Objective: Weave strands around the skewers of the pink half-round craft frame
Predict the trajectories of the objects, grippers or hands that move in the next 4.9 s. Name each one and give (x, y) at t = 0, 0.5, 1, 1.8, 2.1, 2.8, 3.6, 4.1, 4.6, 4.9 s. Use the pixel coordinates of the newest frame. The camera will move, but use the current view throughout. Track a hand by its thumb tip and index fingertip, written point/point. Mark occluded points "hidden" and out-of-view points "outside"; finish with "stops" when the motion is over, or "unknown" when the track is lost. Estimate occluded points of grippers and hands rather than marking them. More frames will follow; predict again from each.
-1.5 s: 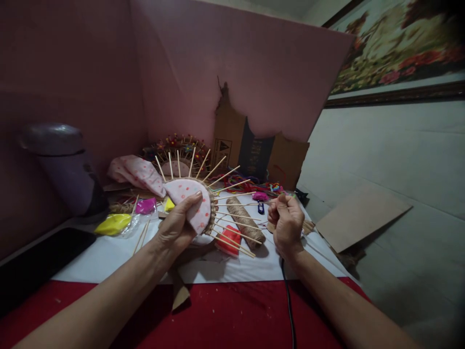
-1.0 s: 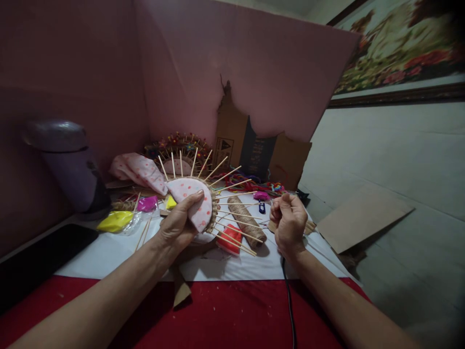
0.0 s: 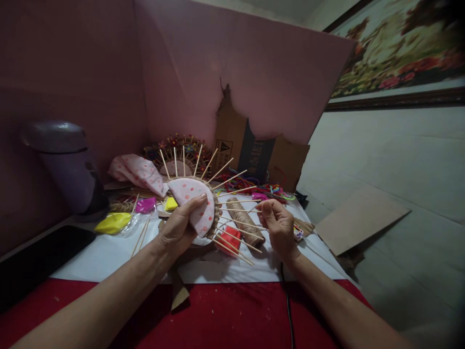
pink half-round craft frame with skewers: (196, 200) (197, 201) (198, 202) (193, 201) (194, 201) (200, 205) (205, 208) (203, 208) (198, 206) (209, 213)
jute twine strand: (243, 213) (246, 213) (246, 214) (248, 224) (249, 225) (248, 216) (249, 216) (248, 214) (245, 213) (246, 218)
left hand: (207, 198)/(207, 196) (209, 199)/(207, 197) (210, 200)/(209, 199) (206, 198)/(203, 195) (206, 199)/(203, 196) (212, 203)/(210, 201) (216, 208)/(215, 206) (214, 206)/(212, 204) (211, 203)/(209, 201) (219, 211)/(218, 209)
right hand: (265, 203)/(259, 209) (270, 201)/(266, 214) (270, 202)/(266, 213) (273, 201)/(273, 217) (273, 201)/(272, 217) (273, 200)/(270, 213) (269, 201)/(267, 211) (269, 200)/(266, 209) (268, 202)/(265, 211) (259, 204)/(258, 214)

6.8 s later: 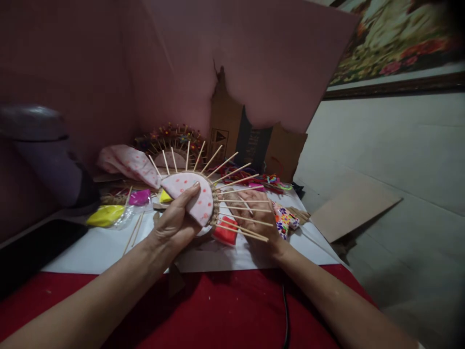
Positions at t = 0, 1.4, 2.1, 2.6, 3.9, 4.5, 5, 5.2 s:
pink half-round craft frame with skewers: (191, 194) (183, 191) (179, 187) (182, 187) (208, 210) (193, 196) (199, 198) (203, 204)
jute twine strand: (246, 205) hidden hidden (242, 200) (238, 200) (239, 196) (247, 211) (242, 207)
left hand: (202, 189)/(201, 185) (193, 186)/(191, 182) (193, 183)/(190, 181) (193, 184)/(194, 182) (219, 209)/(223, 207) (205, 194)/(206, 193) (209, 198)/(209, 199) (213, 204)/(217, 206)
right hand: (238, 207)/(232, 200) (222, 241)/(208, 218) (220, 241)/(214, 212) (277, 189)/(268, 198) (243, 196)/(246, 209) (261, 189)/(261, 200) (268, 188)/(270, 199) (256, 193)/(258, 201)

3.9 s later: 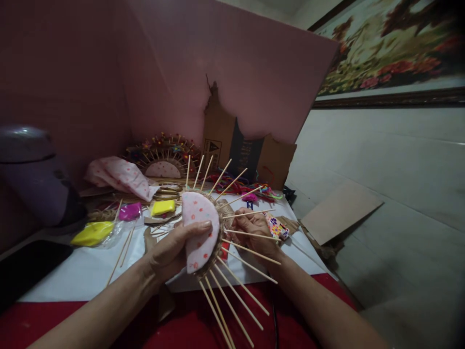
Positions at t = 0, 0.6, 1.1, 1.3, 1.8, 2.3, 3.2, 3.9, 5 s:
pink half-round craft frame with skewers: (201, 229) (186, 214) (192, 217) (195, 223) (209, 240) (203, 232) (201, 235) (206, 244) hidden
jute twine strand: (230, 217) (231, 213) (239, 228) (234, 222) (238, 219) (241, 216) (238, 209) (230, 224) (221, 229)
left hand: (211, 228)/(215, 224) (197, 211)/(199, 210) (202, 216)/(202, 216) (205, 223)/(210, 224) (217, 238)/(224, 240) (213, 234)/(216, 228) (212, 236)/(213, 231) (215, 229)/(212, 234) unknown
right hand: (235, 214)/(237, 226) (252, 206)/(252, 217) (258, 206)/(260, 215) (247, 209)/(249, 217) (235, 216)/(235, 223) (252, 203)/(255, 213) (252, 207)/(257, 210) (229, 221)/(231, 226) (227, 223)/(231, 232)

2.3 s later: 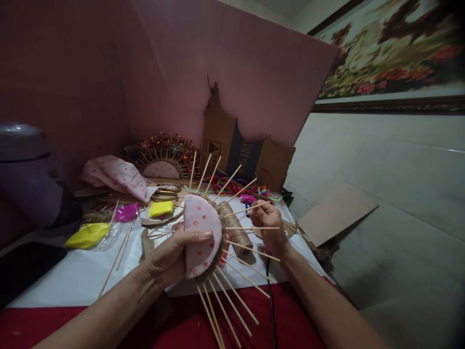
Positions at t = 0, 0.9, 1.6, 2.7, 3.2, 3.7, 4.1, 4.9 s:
pink half-round craft frame with skewers: (203, 235) (200, 237) (205, 247) hidden (188, 250) (198, 255) (207, 260) (207, 271)
jute twine strand: (240, 218) (238, 211) (229, 226) (220, 231) (217, 231) (217, 229) (223, 226) (230, 223)
right hand: (252, 205)/(255, 215) (252, 210)/(257, 213) (228, 223)/(231, 229) (227, 225)/(231, 235) (222, 232)/(225, 243) (223, 231)/(225, 242) (226, 227)/(226, 233) (237, 216)/(238, 224)

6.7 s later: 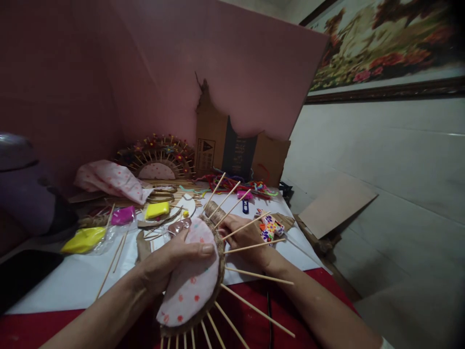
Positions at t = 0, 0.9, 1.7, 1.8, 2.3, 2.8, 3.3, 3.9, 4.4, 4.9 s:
pink half-round craft frame with skewers: (195, 275) (196, 279) (195, 281) (194, 278) (191, 289) (190, 291) (191, 288) (195, 284) (194, 289) (190, 288)
jute twine strand: (219, 231) (223, 224) (225, 223) (234, 221) (239, 236) (240, 241) (231, 243) (228, 237) (226, 232) (240, 227)
left hand: (213, 250)/(212, 239) (221, 254)/(221, 239) (217, 257)/(214, 248) (216, 254)/(212, 247) (218, 263)/(215, 253) (217, 268)/(215, 254) (217, 265)/(216, 255) (223, 256)/(219, 243) (222, 264)/(225, 248) (219, 262)/(219, 249)
right hand: (221, 230)/(221, 234) (226, 222)/(226, 225) (234, 210)/(238, 216) (244, 201)/(247, 208) (247, 200)/(251, 205) (250, 198)/(252, 205) (234, 211)/(240, 218) (220, 244)/(220, 249) (229, 214)/(232, 222) (251, 197)/(252, 205)

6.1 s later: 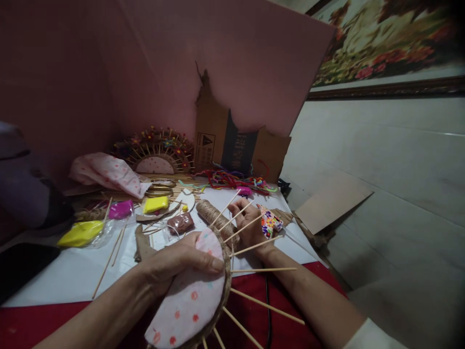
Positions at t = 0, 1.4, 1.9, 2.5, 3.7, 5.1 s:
pink half-round craft frame with skewers: (192, 293) (197, 289) (195, 292) (197, 301) (201, 296) (198, 288)
jute twine strand: (232, 238) (239, 228) (246, 239) (226, 233) (223, 227) (233, 207)
left hand: (224, 268)/(227, 251) (222, 261)/(224, 249) (226, 270)/(229, 255) (232, 279)/(233, 264) (225, 254)/(230, 252) (221, 247)/(221, 245)
right hand: (230, 205)/(231, 213) (255, 187)/(256, 202) (255, 191)/(256, 199) (219, 223)/(223, 227) (225, 213)/(229, 221) (244, 198)/(247, 204)

